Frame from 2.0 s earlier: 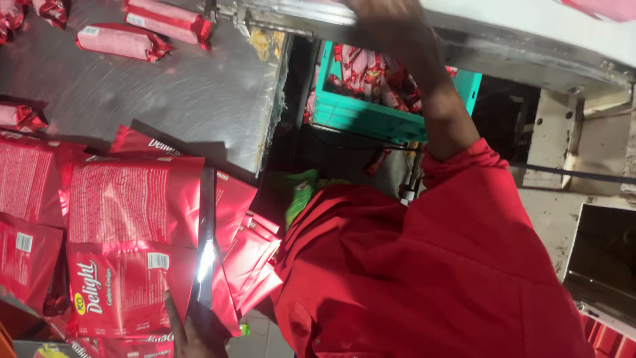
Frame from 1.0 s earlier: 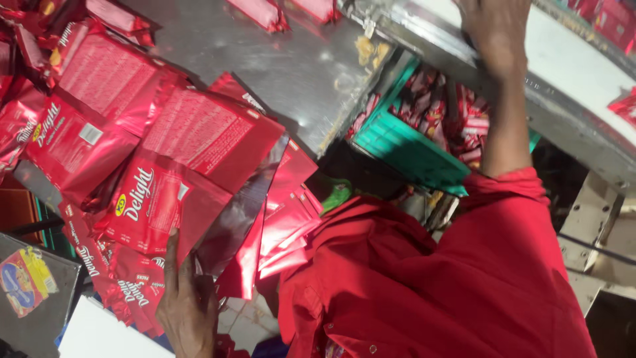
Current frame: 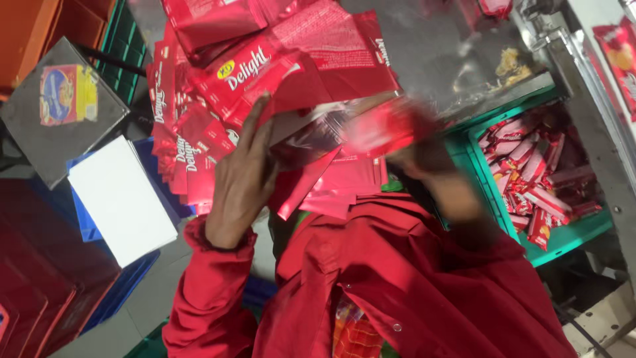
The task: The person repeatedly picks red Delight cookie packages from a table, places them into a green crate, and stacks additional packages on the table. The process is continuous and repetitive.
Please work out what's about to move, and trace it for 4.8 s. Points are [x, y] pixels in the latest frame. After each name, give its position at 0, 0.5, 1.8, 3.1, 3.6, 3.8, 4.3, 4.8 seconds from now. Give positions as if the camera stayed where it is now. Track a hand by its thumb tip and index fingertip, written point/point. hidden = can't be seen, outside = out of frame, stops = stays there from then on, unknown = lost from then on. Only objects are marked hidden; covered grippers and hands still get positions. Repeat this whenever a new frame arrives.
red Delight outer pouch: [293, 80] [294, 86] [288, 92] [291, 66] [290, 66] [295, 71] [290, 87] [292, 84]
small red cookie pack: hidden hidden hidden hidden hidden hidden outside [567, 6]
left hand: [268, 169]/[267, 123] [251, 183]/[275, 147] [262, 190]/[271, 169] [276, 169]/[289, 134] [289, 166]/[299, 138] [287, 173]/[297, 144] [265, 187]/[282, 158] [268, 182]/[279, 145]
right hand: [382, 157]/[372, 116] [299, 153]/[301, 153] outside [358, 91]/[347, 76] [377, 80]/[373, 61] [378, 83]/[377, 71] outside [534, 50]/[529, 14]

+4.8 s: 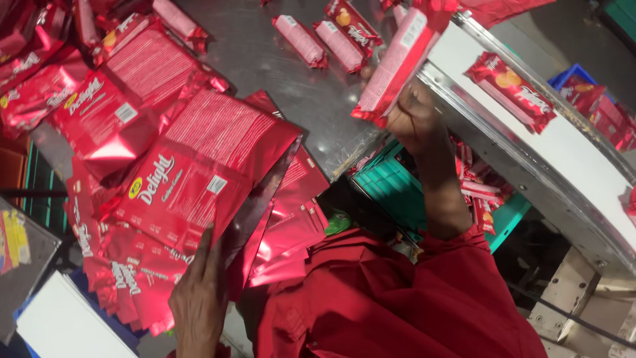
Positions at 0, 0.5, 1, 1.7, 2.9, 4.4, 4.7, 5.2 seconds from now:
red Delight outer pouch: [209, 177] [215, 161] [198, 170] [97, 65] [111, 69] stops
red Delight outer pouch: hidden hidden hidden [214, 180] [214, 183] [206, 197] [197, 198] [177, 198]
left hand: [216, 273]/[215, 234] [238, 255]/[236, 211] [226, 219]/[227, 210] [55, 175]/[46, 166] [191, 175]/[188, 164] [249, 230]/[234, 206] [223, 254]/[224, 237] [172, 278]/[167, 236]
right hand: [391, 97]/[378, 71] [268, 199]/[252, 190] [255, 181]/[224, 160] [128, 105]/[113, 88] [264, 98]/[264, 107] [379, 56]/[396, 31] [432, 64]/[465, 31] [429, 50]/[462, 39]

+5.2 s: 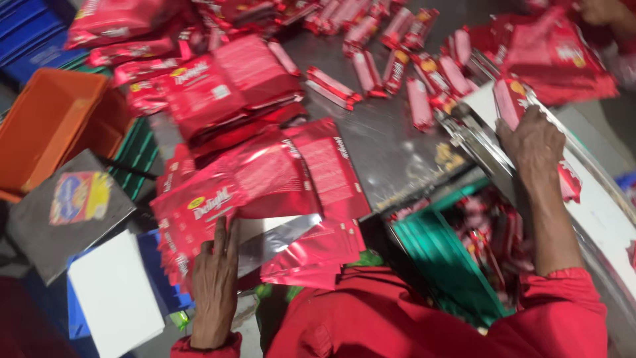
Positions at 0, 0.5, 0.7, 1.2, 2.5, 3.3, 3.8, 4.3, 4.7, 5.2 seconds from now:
red Delight outer pouch: [243, 199] [257, 197] [294, 188] [281, 182] [274, 181] [297, 171] [291, 190] [266, 192] [264, 187] [261, 181]
pair of small red cookie packs: [532, 134] [389, 238] [363, 248] hidden hidden hidden hidden hidden hidden hidden
small red cookie pack: hidden hidden hidden hidden hidden hidden hidden [635, 236] [541, 183] hidden
left hand: [223, 264]/[230, 226] [254, 260]/[250, 220] [304, 265]/[296, 219] [272, 243]/[279, 187] [252, 224]/[252, 208] [285, 239]/[290, 194] [274, 274]/[281, 256] [255, 279]/[270, 256] [244, 268]/[245, 244] [235, 259]/[242, 238]
right hand: [496, 122]/[531, 118] [390, 245]/[378, 215] [375, 217]/[349, 210] [315, 183]/[314, 172] [321, 206]/[306, 196] [293, 213]/[289, 194] [327, 192]/[326, 174] [500, 211]/[508, 193] [538, 197]/[555, 176] [302, 212]/[297, 202]

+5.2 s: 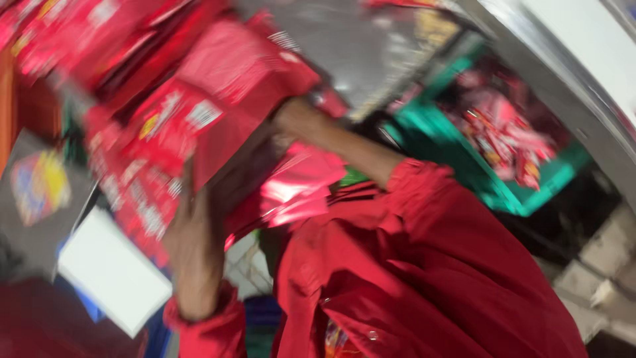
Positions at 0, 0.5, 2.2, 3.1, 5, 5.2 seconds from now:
red Delight outer pouch: [209, 114] [221, 118] [220, 112] [214, 115] [221, 115] [224, 114]
left hand: [204, 214]/[203, 189] [201, 213]/[186, 179] [216, 214]/[209, 172] [212, 204]/[187, 158] [223, 215]/[228, 176] [221, 208]/[218, 171]
right hand: [272, 137]/[263, 127] [601, 73]/[631, 39] unknown

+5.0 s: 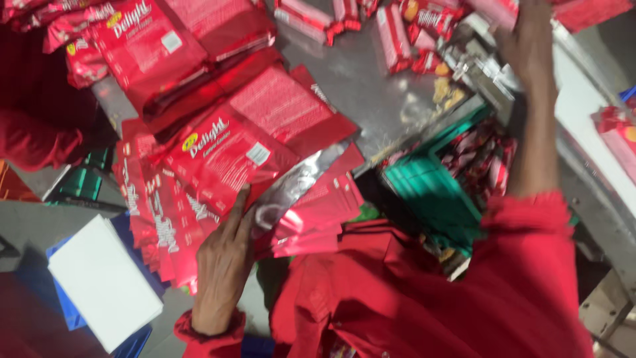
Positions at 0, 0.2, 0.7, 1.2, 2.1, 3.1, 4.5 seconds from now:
red Delight outer pouch: [253, 144] [256, 144] [246, 141] [253, 143] [255, 141] [251, 146] [270, 136]
small red cookie pack: hidden hidden outside [605, 109] hidden hidden hidden
left hand: [237, 237]/[250, 201] [237, 230]/[241, 194] [236, 235]/[251, 208] [246, 240]/[245, 206] [255, 237]/[263, 204] [244, 222]/[227, 186] [268, 196]/[268, 185]

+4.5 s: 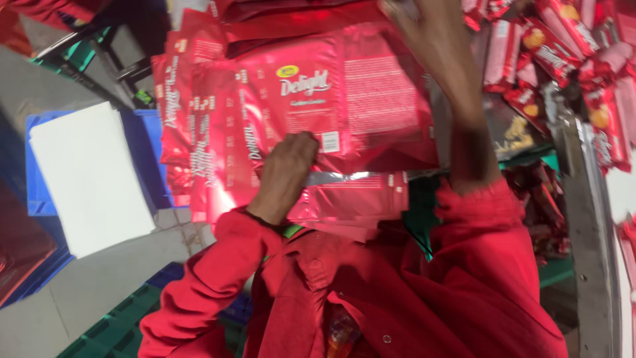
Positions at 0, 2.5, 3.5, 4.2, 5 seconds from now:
red Delight outer pouch: [343, 102] outside stops
red Delight outer pouch: hidden [344, 122] [380, 109] [382, 115] [368, 102]
pair of small red cookie packs: hidden outside [419, 208] hidden hidden
left hand: [305, 160]/[310, 149] [265, 185]/[277, 167] [363, 197]/[357, 155] [328, 172]/[353, 108] [286, 172]/[304, 141]
right hand: [396, 10]/outside [615, 209]/[635, 212] [402, 183]/[404, 183] [351, 141]/[352, 127] [598, 155]/[630, 136]

